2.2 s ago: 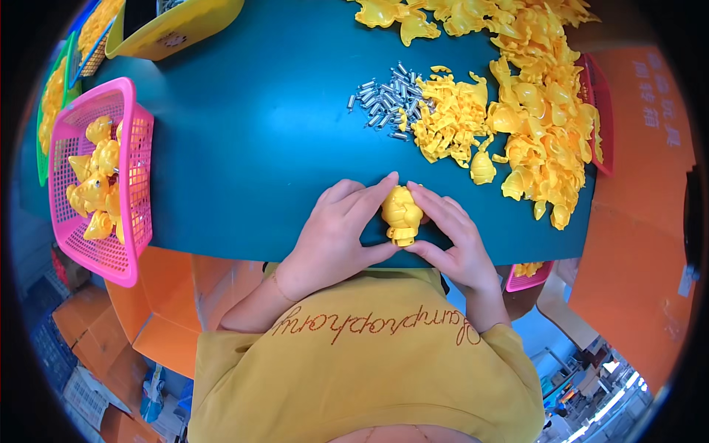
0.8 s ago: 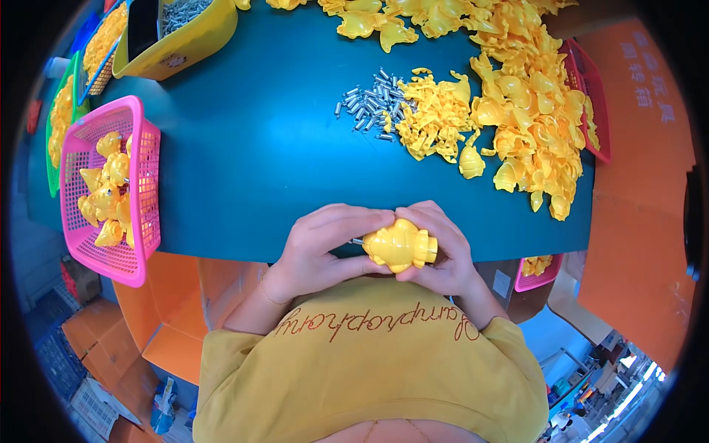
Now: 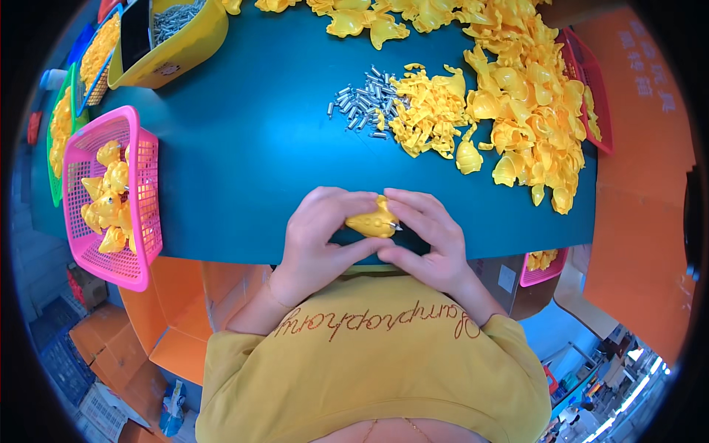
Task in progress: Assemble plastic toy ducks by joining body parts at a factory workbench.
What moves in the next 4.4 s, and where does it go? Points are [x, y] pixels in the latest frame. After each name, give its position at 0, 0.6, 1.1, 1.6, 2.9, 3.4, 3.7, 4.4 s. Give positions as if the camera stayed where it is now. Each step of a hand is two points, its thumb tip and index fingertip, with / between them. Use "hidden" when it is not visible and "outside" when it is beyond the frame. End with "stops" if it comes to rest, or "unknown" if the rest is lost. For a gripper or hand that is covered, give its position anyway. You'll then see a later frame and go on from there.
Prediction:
assembled yellow toy duck: [373, 221] [383, 223] [89, 221] stops
yellow duck half shell: [348, 21] [348, 21] [348, 21] [348, 21] [397, 209] stops
ribbed yellow duck belly piece: [469, 157] [469, 157] [469, 157] [467, 172] [400, 204] [390, 206] [386, 205] [383, 208]
left hand: [381, 240]/[373, 199] [379, 238]/[380, 216] [98, 236]/[80, 227] [283, 74]/[278, 49] [389, 240]/[388, 185] [388, 235]/[389, 181] [388, 235]/[388, 183] [388, 237]/[385, 185]
right hand: [382, 249]/[384, 205] [386, 242]/[387, 217] [469, 171]/[486, 152] [454, 186]/[468, 160] [400, 227]/[400, 198] [391, 228]/[391, 200] [394, 224]/[394, 193] [390, 238]/[389, 203]

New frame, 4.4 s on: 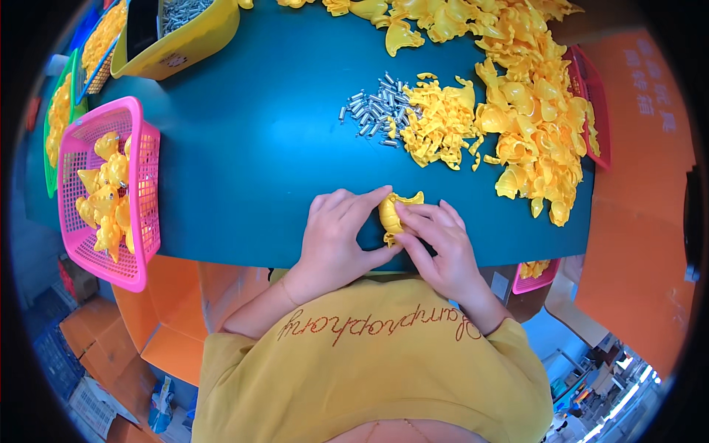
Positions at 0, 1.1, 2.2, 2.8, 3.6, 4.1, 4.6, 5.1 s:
yellow duck half shell: [400, 214] [404, 226] stops
small yellow plastic insert: [476, 162] [466, 180] [414, 213] [408, 208] hidden hidden hidden hidden
small metal pin: hidden hidden hidden hidden [405, 204] [396, 200] [384, 201] [381, 193]
left hand: [390, 243]/[391, 192] [377, 255]/[392, 201] [381, 253]/[393, 199] [382, 253]/[391, 199] [379, 255]/[391, 192] [380, 255]/[390, 188] [375, 258]/[387, 195] [374, 253]/[391, 203]
right hand: [394, 244]/[394, 210] [464, 190]/[461, 182] [417, 220]/[417, 213] [425, 228]/[412, 215] [415, 206]/[405, 194] [414, 217]/[397, 209] [389, 212]/[395, 174] [518, 194]/[525, 185]

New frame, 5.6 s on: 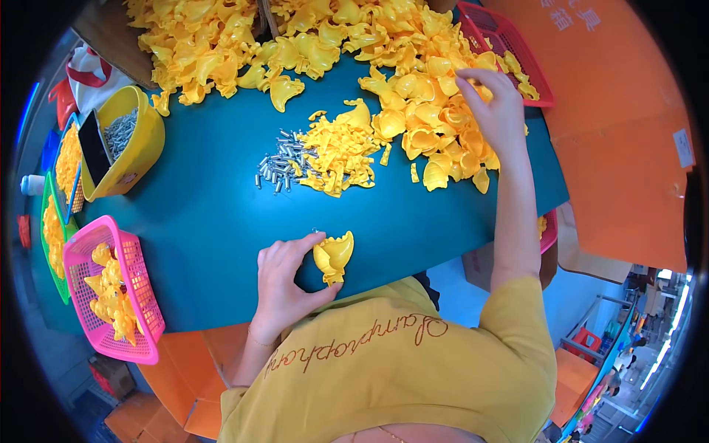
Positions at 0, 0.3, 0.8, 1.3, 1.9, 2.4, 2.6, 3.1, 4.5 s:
small metal pin: [316, 233] [319, 232] [319, 229] [315, 228] [321, 225] [322, 225] [318, 225] hidden [352, 260]
yellow duck half shell: [374, 83] [378, 84] [387, 237] [366, 243] [346, 254] [337, 254] [333, 252] [338, 258] [332, 259]
left hand: [333, 286]/[324, 239] [336, 285]/[328, 239] [337, 281]/[326, 234] [337, 281]/[321, 232] [338, 278]/[325, 227] [342, 277]/[326, 227] [342, 277]/[325, 226] [345, 280]/[323, 234] [338, 275]/[328, 261]
right hand: [459, 82]/[463, 71] [376, 91]/[376, 75] [392, 232]/[379, 215] [367, 278]/[366, 220] [354, 289]/[343, 239] [354, 287]/[340, 239] [353, 284]/[338, 235] [362, 283]/[343, 239] [342, 273]/[334, 257]

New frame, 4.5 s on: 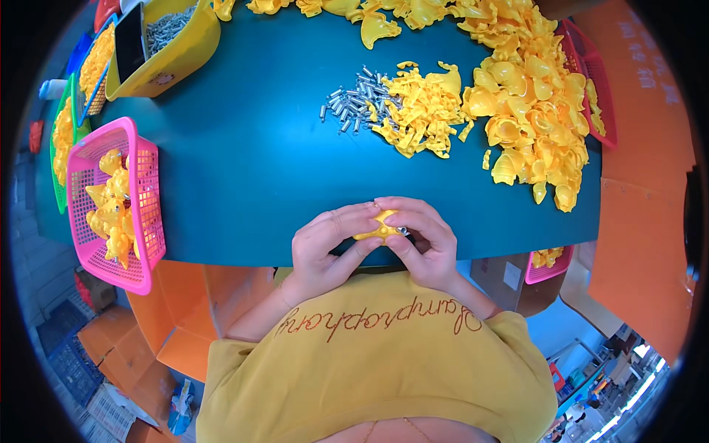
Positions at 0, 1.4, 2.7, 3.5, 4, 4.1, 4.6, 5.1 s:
yellow duck half shell: hidden hidden [311, 189] [283, 195] stops
yellow duck half shell: hidden hidden [406, 202] [379, 211] [371, 228] [373, 229] [374, 242] [376, 244]
small yellow plastic insert: [486, 159] [486, 159] [486, 159] [458, 170] [438, 195] [433, 201] [428, 261] [384, 215]
left hand: [381, 242]/[377, 224] [266, 12]/[259, 1] [281, 204]/[289, 206] [368, 234]/[373, 223] [363, 251]/[370, 232] [382, 262]/[375, 226] [374, 262]/[374, 214] [378, 265]/[382, 223]
right hand: [386, 241]/[383, 221] [386, 236]/[376, 226] [386, 229]/[407, 204] [460, 195]/[457, 178] [438, 210]/[438, 194] [433, 224]/[436, 202] [431, 266]/[432, 260] [390, 222]/[392, 217]

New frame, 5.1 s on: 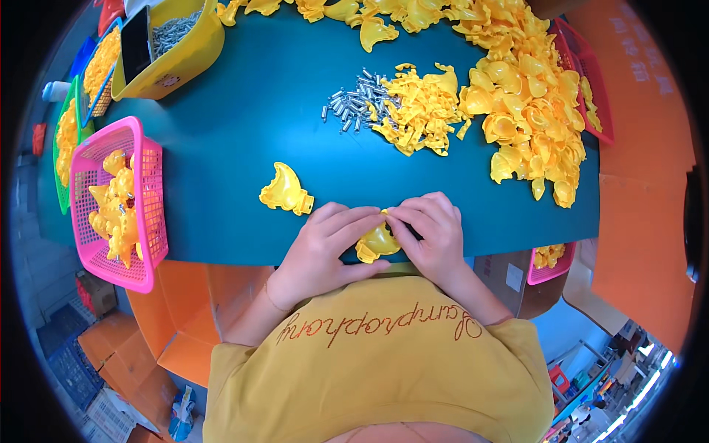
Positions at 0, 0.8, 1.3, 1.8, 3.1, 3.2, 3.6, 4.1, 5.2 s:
yellow duck half shell: [378, 240] [376, 232] [374, 234] [387, 219] [393, 215] stops
ribbed yellow duck belly piece: [503, 166] [503, 166] [503, 166] [450, 187] [383, 215] [382, 215] [375, 219] [380, 213] [383, 213]
left hand: [380, 262]/[384, 218] [363, 247]/[369, 240] [374, 269]/[369, 227] [397, 252]/[380, 193] [401, 239]/[383, 193] [400, 238]/[382, 192] [394, 240]/[380, 196] [399, 237]/[378, 193] [401, 236]/[381, 191]
right hand: [392, 219]/[393, 214] [394, 227]/[393, 216] [401, 242]/[391, 219] [457, 206]/[457, 197] [399, 227]/[400, 226] [395, 228]/[398, 227] [384, 238]/[393, 235] [393, 224]/[397, 225] [394, 227]/[397, 222]

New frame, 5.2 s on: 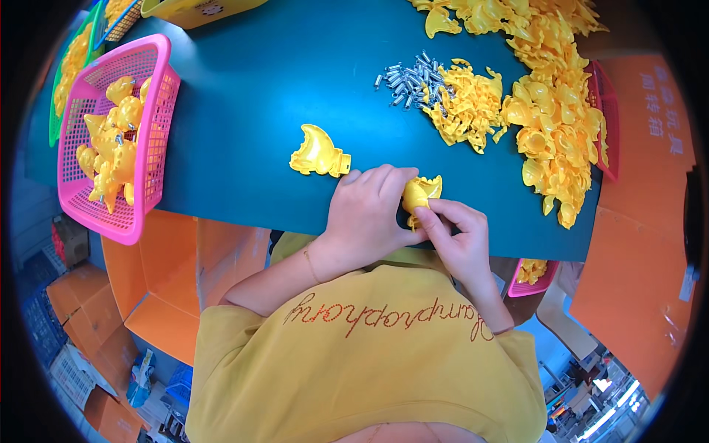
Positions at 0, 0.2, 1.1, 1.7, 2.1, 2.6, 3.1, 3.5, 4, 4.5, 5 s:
yellow duck half shell: [423, 197] [422, 199] [402, 206] [408, 206] [407, 207] [408, 209] [400, 207] [402, 204] [400, 200] [402, 192] [402, 199]
ribbed yellow duck belly piece: [414, 196] [412, 197] [389, 202] [395, 200] [396, 201] [397, 204] [392, 202] [392, 199] [390, 196] [392, 188] [397, 190]
small metal pin: hidden hidden hidden [418, 181] [411, 183] [408, 182] [393, 174] [393, 172] [392, 168] [391, 161] [401, 166]
yellow duck half shell: hidden hidden hidden hidden hidden hidden hidden [546, 70] [512, 175] [465, 197] [411, 199]
left hand: [421, 223]/[414, 174] [416, 230]/[418, 173] [387, 238]/[399, 179] [383, 241]/[400, 171] [385, 244]/[402, 172] [391, 243]/[411, 186] [389, 240]/[402, 183] [392, 237]/[404, 182] [392, 233]/[398, 174] [398, 227]/[398, 163] [394, 225]/[402, 159]
right hand: [418, 213]/[420, 208] [413, 213]/[414, 211] [409, 110]/[406, 101] [426, 190]/[419, 181] [416, 186]/[405, 175] [425, 183]/[410, 174] [440, 179]/[425, 163] [552, 78]/[548, 70] [523, 154]/[507, 152] [447, 224]/[475, 182] [408, 234]/[414, 182]

